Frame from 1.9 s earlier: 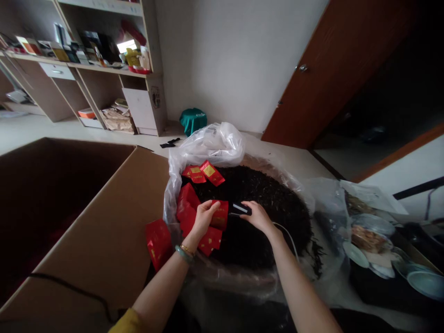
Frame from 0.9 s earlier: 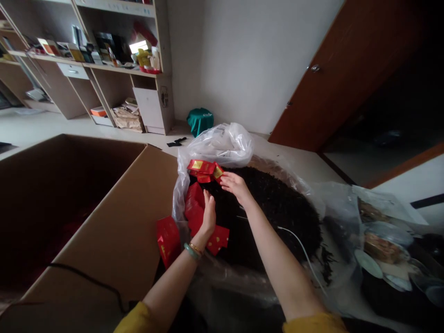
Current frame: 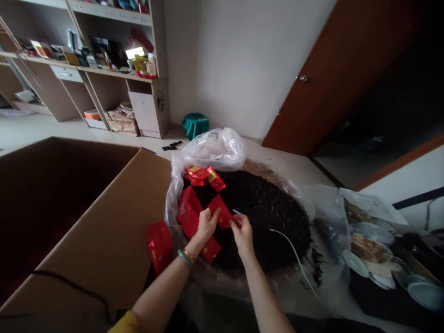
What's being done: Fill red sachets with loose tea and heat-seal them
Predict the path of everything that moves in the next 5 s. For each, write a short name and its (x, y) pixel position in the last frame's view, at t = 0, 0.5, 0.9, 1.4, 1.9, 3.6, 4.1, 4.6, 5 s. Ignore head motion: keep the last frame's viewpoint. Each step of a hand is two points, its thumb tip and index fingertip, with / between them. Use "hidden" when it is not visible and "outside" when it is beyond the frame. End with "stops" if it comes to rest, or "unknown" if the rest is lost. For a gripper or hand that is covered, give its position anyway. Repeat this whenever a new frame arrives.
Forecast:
red tea sachet: (220, 211) (224, 223) (223, 227) (225, 229) (236, 215) (229, 219) (225, 214) (222, 213) (221, 212)
left hand: (221, 208)/(221, 211) (227, 216)/(226, 220) (226, 214)/(226, 221) (227, 218)/(228, 222) (225, 211)/(224, 211) (224, 223)/(230, 208) (227, 219)/(226, 207) (223, 217)/(222, 205) (224, 216)/(220, 203)
right hand: (231, 217)/(234, 214) (231, 211)/(223, 199) (231, 217)/(226, 203) (227, 214)/(228, 217) (244, 216)/(245, 222) (232, 206)/(219, 214) (231, 207)/(227, 219) (227, 260)/(219, 225) (226, 254)/(217, 229)

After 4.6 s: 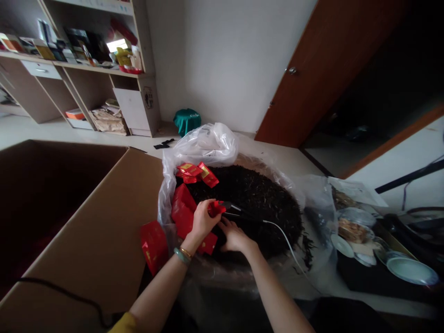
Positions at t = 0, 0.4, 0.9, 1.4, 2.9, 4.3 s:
right hand: (223, 254)/(214, 221) (221, 248)/(212, 225) (231, 228)/(229, 220) (224, 205)/(220, 197) (223, 201)/(215, 192) (229, 209)/(227, 207)

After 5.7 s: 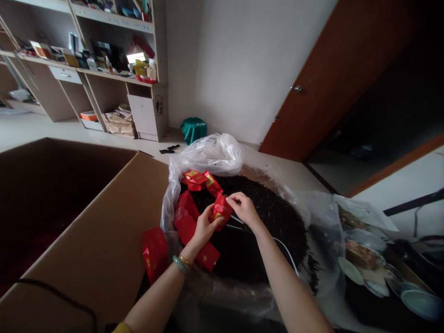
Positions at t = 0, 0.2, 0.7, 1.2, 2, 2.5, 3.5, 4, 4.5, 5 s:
red tea sachet: (221, 210) (221, 211) (221, 219) (217, 211) (218, 227) stops
left hand: (224, 217)/(217, 204) (225, 220)/(219, 201) (219, 214)/(218, 207) (212, 209)/(209, 210) (219, 212)/(217, 214) (218, 210)/(217, 211) (226, 220)/(222, 215) (229, 224)/(222, 221) (228, 223)/(222, 217) (227, 222)/(222, 217)
right hand: (227, 197)/(227, 201) (222, 198)/(224, 203) (219, 198)/(221, 202) (230, 213)/(232, 208) (220, 218)/(222, 220) (218, 215)/(219, 218) (219, 209)/(219, 210) (219, 218)/(221, 221) (218, 214)/(219, 214) (217, 209)/(217, 212)

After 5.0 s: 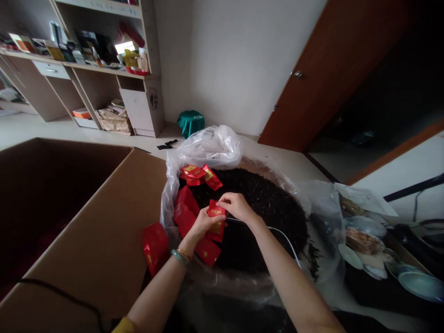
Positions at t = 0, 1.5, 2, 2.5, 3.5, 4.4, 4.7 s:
red tea sachet: (216, 220) (217, 221) (217, 223) (217, 222) (214, 220) (218, 195) (205, 163)
black handheld heat sealer: (238, 218) (223, 202) (222, 202) (223, 202) (237, 203) (245, 219) (245, 219)
left hand: (227, 216)/(222, 211) (229, 217)/(222, 214) (229, 217)/(223, 214) (229, 217)/(222, 213) (219, 205)/(217, 207) (202, 198)/(210, 193) (199, 198)/(198, 191)
right hand: (216, 203)/(217, 206) (217, 208)/(215, 202) (218, 211)/(215, 200) (219, 208)/(216, 202) (231, 207)/(231, 197) (227, 181)/(227, 183) (218, 164)/(220, 163)

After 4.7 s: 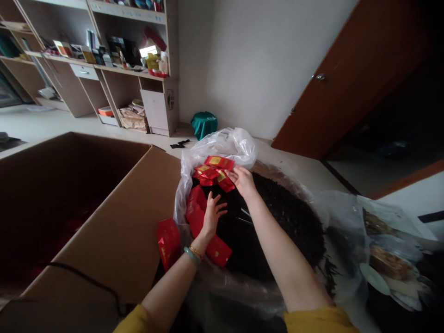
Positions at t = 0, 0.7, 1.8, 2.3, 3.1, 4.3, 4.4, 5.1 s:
red tea sachet: (219, 164) (207, 162) stops
red tea sachet: (219, 252) (219, 250) (228, 208) (233, 216) (233, 219) (241, 213) (241, 213) (237, 213)
left hand: (212, 198)/(210, 191) (210, 198)/(210, 190) (229, 204)/(229, 206) (233, 209)/(233, 209) (232, 212)/(231, 218) (232, 219)/(238, 204) stops
right hand: (232, 166)/(234, 165) (225, 244)/(221, 236) (232, 215)/(229, 202) (237, 204)/(231, 193) (232, 206)/(235, 212) (239, 213)/(234, 216) (236, 215)/(232, 218) (232, 211)/(229, 218)

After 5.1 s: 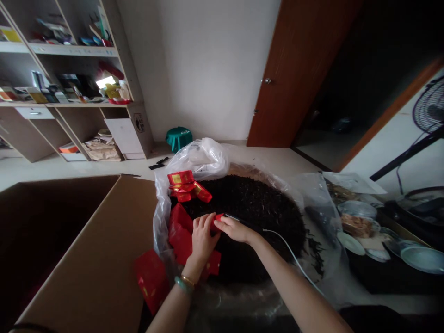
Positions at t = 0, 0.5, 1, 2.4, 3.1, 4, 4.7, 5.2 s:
red tea sachet: (216, 223) (207, 221) (205, 220) (209, 221) stops
left hand: (214, 229)/(215, 214) (208, 223)/(204, 212) (210, 223)/(201, 212) (211, 224)/(207, 213) stops
right hand: (212, 221)/(212, 229) (217, 202)/(215, 199) (204, 213)/(207, 204) (214, 217)/(210, 206) (215, 214)/(210, 210) (218, 216)/(208, 213) (219, 214)/(209, 207) (217, 204)/(211, 196)

